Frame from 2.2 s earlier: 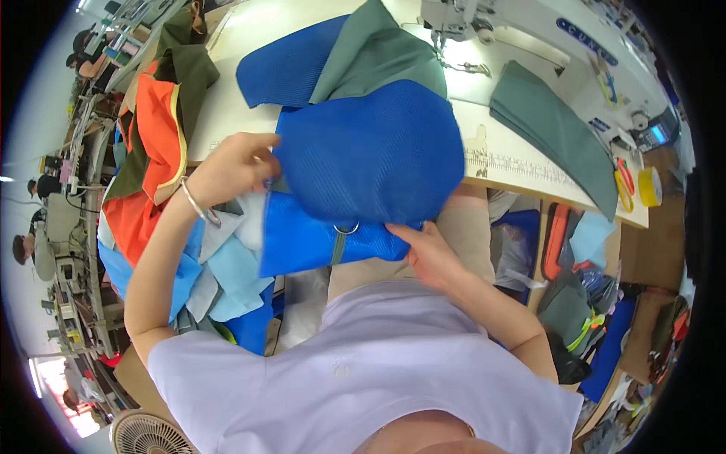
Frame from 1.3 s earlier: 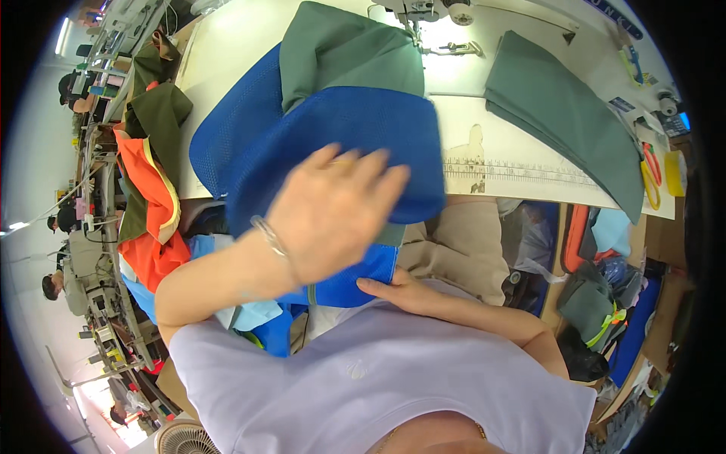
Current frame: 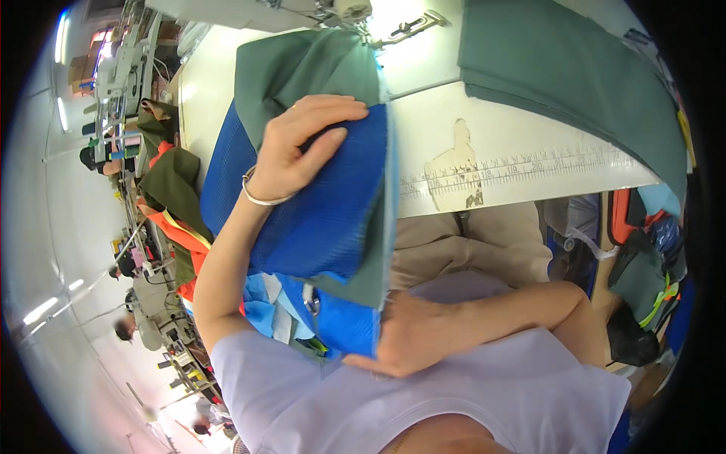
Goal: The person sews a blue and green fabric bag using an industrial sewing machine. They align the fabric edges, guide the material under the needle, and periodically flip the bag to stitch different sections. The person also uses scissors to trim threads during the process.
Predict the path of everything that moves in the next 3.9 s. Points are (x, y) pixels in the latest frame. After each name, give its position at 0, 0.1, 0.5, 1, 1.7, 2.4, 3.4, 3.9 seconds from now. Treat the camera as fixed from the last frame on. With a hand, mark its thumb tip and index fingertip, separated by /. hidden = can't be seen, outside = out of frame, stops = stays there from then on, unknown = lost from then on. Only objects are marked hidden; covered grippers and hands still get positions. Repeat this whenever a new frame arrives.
blue and green fabric bag panel: (323, 193) (336, 191) (332, 190) (340, 181) (320, 143) (308, 146) (317, 141) (322, 123)
left hand: (336, 134)/(358, 113) (358, 133)/(381, 107) (366, 137)/(389, 108) (379, 134)/(393, 108) (374, 93)/(385, 63) (383, 227)/(398, 183) (331, 170)/(386, 155) (338, 184)/(354, 139)
right hand: (355, 361)/(375, 340) (370, 338)/(383, 322) (399, 277)/(393, 267) (409, 279)/(399, 267) (401, 222)/(399, 232) (383, 266)/(399, 263) (399, 292)/(386, 289) (386, 288)/(372, 282)

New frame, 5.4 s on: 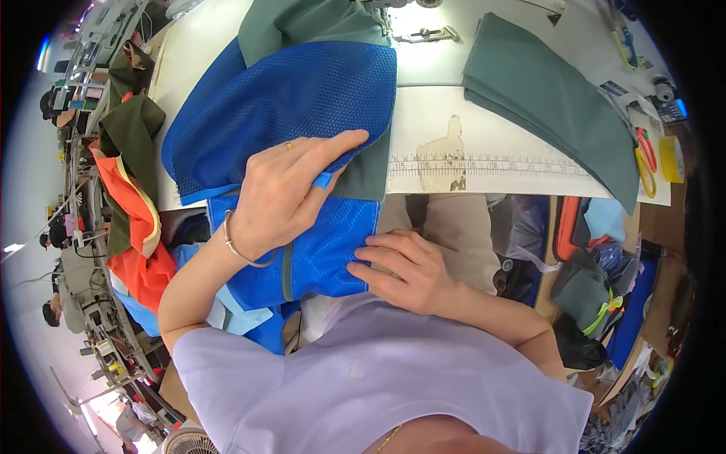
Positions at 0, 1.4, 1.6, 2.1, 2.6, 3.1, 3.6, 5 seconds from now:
blue and green fabric bag panel: (306, 131) (305, 98) (305, 102) (301, 109) (298, 107) (304, 107) (294, 127) (301, 128)
left hand: (326, 169)/(358, 137) (327, 179)/(350, 148) (322, 169)/(337, 142) (320, 170)/(344, 137) (297, 148)/(312, 113) (373, 159)/(381, 125) (369, 148)/(381, 100) (388, 80)/(389, 53)
right hand: (370, 277)/(355, 266) (348, 265)/(347, 255) (357, 266)/(353, 254) (458, 125)/(440, 90) (425, 72)/(412, 54) (403, 239)/(406, 220) (361, 257)/(354, 257) (361, 260)/(360, 262)

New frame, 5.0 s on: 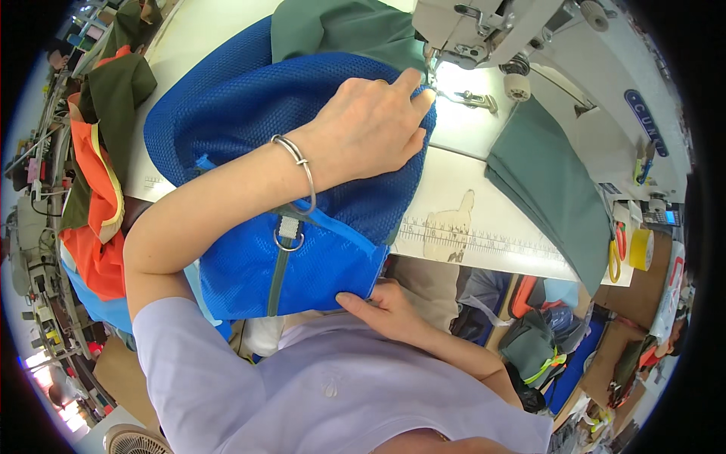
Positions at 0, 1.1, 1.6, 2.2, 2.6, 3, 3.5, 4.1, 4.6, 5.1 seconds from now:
blue and green fabric bag panel: (306, 153) (318, 154) (324, 144) (346, 122) (330, 119) (326, 119) (329, 136) (318, 150) stops
left hand: (411, 129)/(421, 101) (347, 208)/(398, 198) (353, 227)/(366, 212) (310, 169)/(317, 142) (334, 192)/(325, 172) (324, 173)/(315, 172) (347, 204)/(330, 196) (359, 218)/(393, 195) (355, 232)/(403, 194) (374, 230)/(407, 198)
right hand: (337, 302)/(332, 301) (352, 332)/(337, 329) (357, 315)/(353, 299) (309, 340)/(319, 323) (308, 333)/(315, 316) (386, 214)/(401, 188) (413, 217)/(401, 182) (435, 241)/(424, 212) (433, 255)/(425, 228) (415, 273)/(409, 244)

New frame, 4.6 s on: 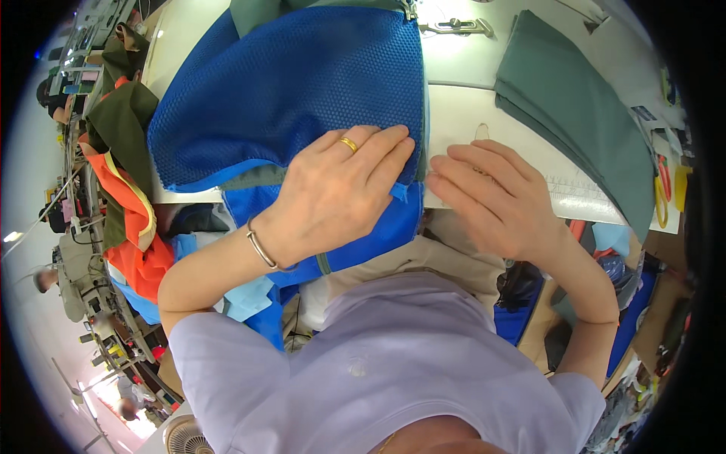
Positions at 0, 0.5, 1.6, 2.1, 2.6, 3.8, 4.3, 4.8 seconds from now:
blue and green fabric bag panel: (306, 119) (314, 115) (303, 59) (307, 56) (311, 57) (306, 61) (305, 67) (305, 72)
left hand: (368, 190)/(408, 142) (388, 186)/(416, 146) (389, 71)/(408, 49) (379, 69)/(393, 48) (378, 64)/(392, 50) (366, 72)/(396, 58) (378, 68)/(400, 57) (389, 72)/(410, 56)
right hand: (457, 204)/(439, 174) (442, 227)/(427, 195) (442, 105)/(423, 78) (432, 149)/(414, 120) (426, 145)/(415, 120) (433, 146)/(419, 119) stops

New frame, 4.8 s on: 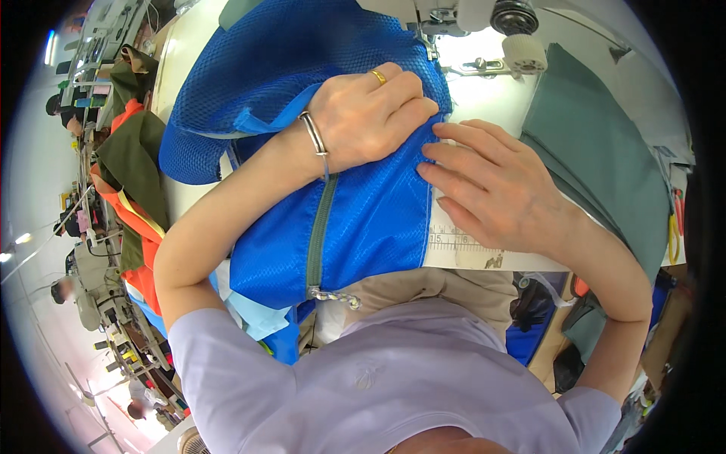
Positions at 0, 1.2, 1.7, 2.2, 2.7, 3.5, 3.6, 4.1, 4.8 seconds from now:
blue and green fabric bag panel: (318, 119) (317, 119) (316, 109) (316, 113) (318, 95) (316, 88) (314, 84) stops
left hand: (406, 116)/(429, 101) (399, 120)/(422, 101) (396, 116)/(421, 104) (405, 109)/(422, 97) (408, 76)/(422, 68) (402, 60)/(419, 57) (400, 57)/(418, 56) (399, 47)/(414, 46) (400, 48)/(419, 49)
right hand: (451, 198)/(436, 170) (447, 206)/(434, 173) (448, 206)/(436, 170) (451, 201)/(438, 160) (454, 178)/(439, 129) (464, 135)/(450, 107) (495, 96)/(489, 72) (508, 26)/(513, 16) (506, 42)/(512, 33)

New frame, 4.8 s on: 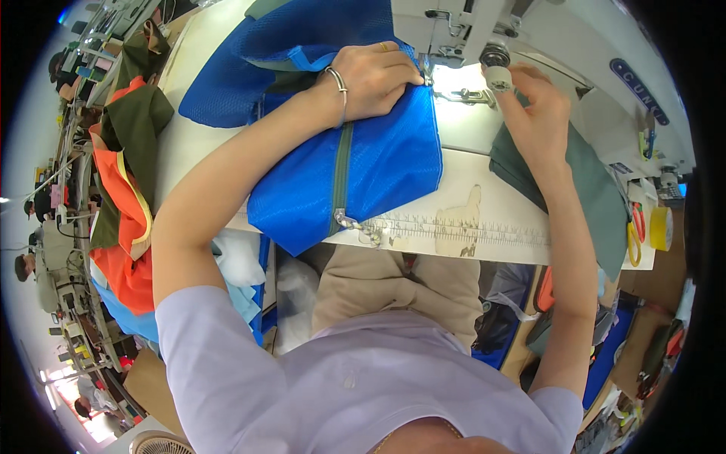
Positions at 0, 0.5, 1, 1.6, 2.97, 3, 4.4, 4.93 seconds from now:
blue and green fabric bag panel: (329, 91) (310, 104) (260, 217) (298, 322) (290, 383) (290, 380) (222, 268) (305, 233)
left hand: (402, 75)/(418, 78) (383, 78)/(388, 69) (309, 171)/(307, 161) (320, 300)/(304, 282) (312, 362)/(344, 327) (315, 359)/(343, 322) unknown
right hand: (488, 78)/(494, 72) (467, 111)/(473, 105) (364, 216)/(342, 196) (410, 311)/(376, 313) (396, 351)/(378, 348) (396, 349)/(375, 345) (518, 141)/(447, 74) (367, 277)/(370, 257)

